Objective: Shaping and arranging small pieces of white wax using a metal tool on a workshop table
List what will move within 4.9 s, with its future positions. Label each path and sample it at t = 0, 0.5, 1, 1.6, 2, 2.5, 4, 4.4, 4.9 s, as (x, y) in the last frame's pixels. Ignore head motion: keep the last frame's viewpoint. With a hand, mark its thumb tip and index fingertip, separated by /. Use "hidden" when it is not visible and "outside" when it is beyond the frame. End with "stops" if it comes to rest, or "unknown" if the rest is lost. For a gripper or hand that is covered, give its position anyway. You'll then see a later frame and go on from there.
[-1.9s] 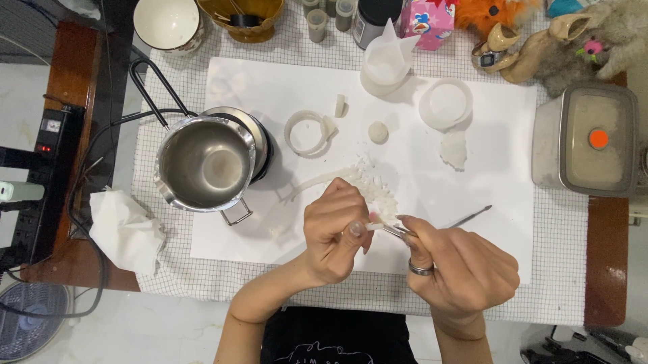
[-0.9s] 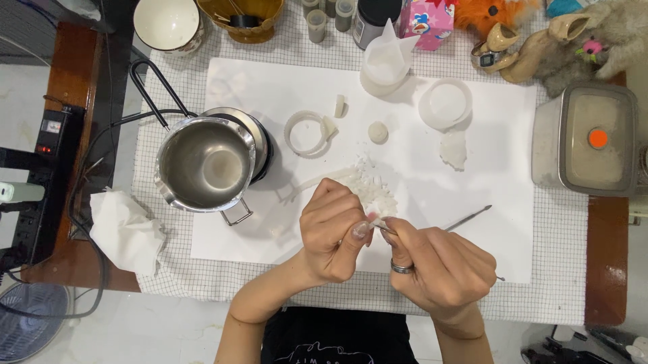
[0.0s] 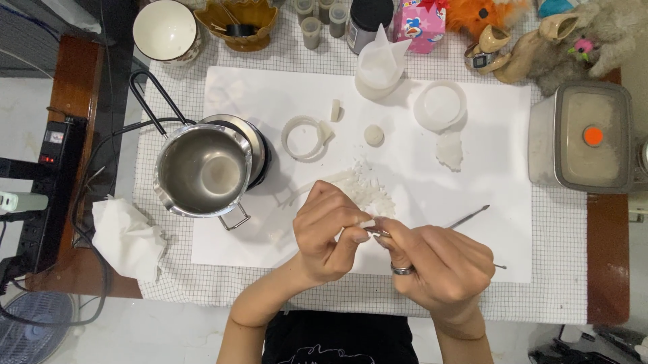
metal sculpting tool: (385, 234) (430, 238) (465, 229) (456, 217) (452, 211) (425, 212) (398, 207) (489, 144) (462, 144)
small white wax piece: (368, 223) (393, 219) (419, 215) (414, 213) (412, 212) (383, 209) hidden (364, 195) hidden
left hand: (363, 229)/(367, 228) (364, 210)/(389, 202) (373, 202)/(388, 201) (390, 215)/(387, 204) (360, 207)/(344, 235) (372, 207)/(369, 225) (348, 183)/(355, 190) (377, 198)/(368, 202) (365, 180)/(363, 183)
right hand: (389, 228)/(386, 224) (407, 239)/(418, 212) (430, 215)/(418, 206) (390, 199)/(397, 229) (428, 200)/(409, 227) (399, 191)/(385, 212) (372, 214)/(377, 182) (464, 149)/(476, 145) (455, 153)/(449, 148)

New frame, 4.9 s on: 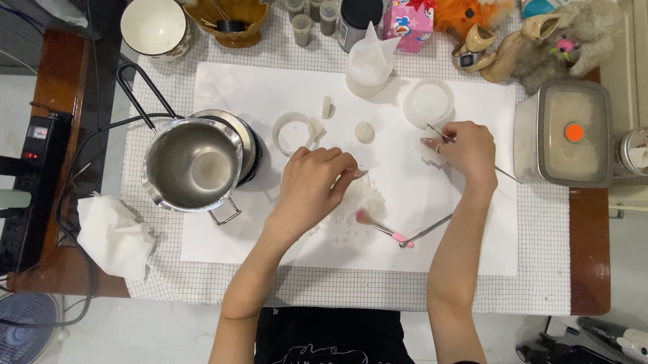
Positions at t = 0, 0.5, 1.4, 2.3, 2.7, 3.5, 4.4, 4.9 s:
metal sculpting tool: (450, 140) (430, 139) (435, 129) (384, 217) (381, 232) (374, 230) (389, 198) (375, 208)
flat jagged white wax slab: (431, 150) (400, 147) (408, 157) stops
left hand: (355, 172)/(353, 175) (361, 170)/(363, 171) (346, 170)/(360, 160) (358, 212)/(360, 199) (374, 239)/(358, 214) (359, 229)/(343, 221) (362, 203)/(351, 193) (360, 213)/(348, 193)
right hand: (443, 149)/(438, 144) (405, 136)/(407, 146) (429, 137)/(424, 118) (407, 206)/(400, 215) (432, 221)/(396, 224) (419, 233)/(386, 224) (405, 192)/(405, 191) (380, 205)/(375, 199)

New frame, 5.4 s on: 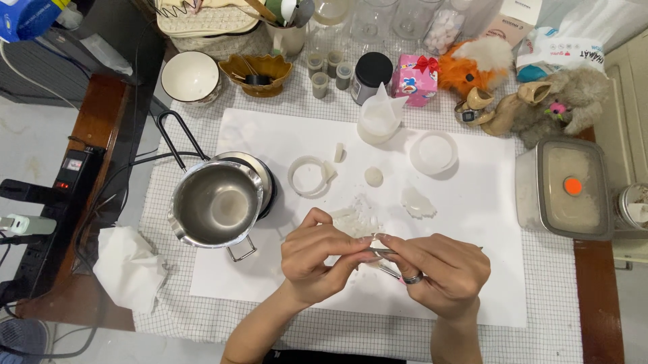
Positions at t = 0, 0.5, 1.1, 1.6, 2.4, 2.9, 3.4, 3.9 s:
metal sculpting tool: (390, 252) (397, 238) (387, 230) (398, 236) (401, 253) (392, 265) (387, 264) (390, 258)
left hand: (375, 250)/(364, 242) (363, 234)/(362, 227) (365, 209)/(361, 222) (348, 205)/(365, 204) (360, 248)/(388, 236) (373, 259)/(369, 251) (364, 253)/(361, 249) (364, 252)/(356, 241)
right hand: (395, 242)/(386, 240) (414, 230)/(401, 224) (384, 234)/(392, 221) (406, 236)/(404, 224) (413, 258)/(404, 242) (428, 259)/(395, 251) (423, 259)/(393, 251) (409, 249)/(397, 245)

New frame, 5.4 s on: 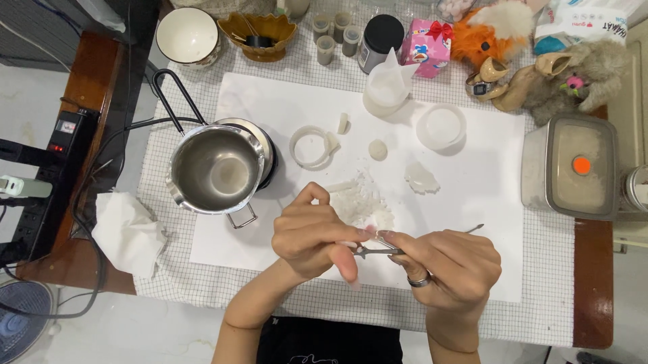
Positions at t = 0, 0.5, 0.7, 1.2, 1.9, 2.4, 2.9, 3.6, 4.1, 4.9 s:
metal sculpting tool: (390, 252) (390, 249) (389, 254) (392, 249) (397, 229) (395, 237) (394, 255) (395, 229) (391, 239) (391, 252)
small white wax piece: (357, 249) (358, 247) (357, 254) (361, 246) (370, 224) (365, 231) (364, 257) (367, 226) (364, 236) (363, 253)
left hand: (359, 271)/(368, 236) (384, 261)/(374, 230) (381, 263)/(365, 239) (380, 249)/(362, 241) (385, 234)/(386, 214) (386, 246)/(377, 230) (384, 253)/(356, 257) (387, 237)/(362, 233) (386, 245)/(371, 239) (382, 250)/(357, 257)
right hand: (404, 236)/(390, 236) (414, 237)/(391, 236) (401, 249)/(388, 240) (425, 232)/(396, 236) (402, 229)/(400, 224) (401, 238)/(397, 230) (408, 243)/(394, 243) (402, 229)/(397, 223) (399, 238)/(390, 232) (394, 249)/(387, 241)

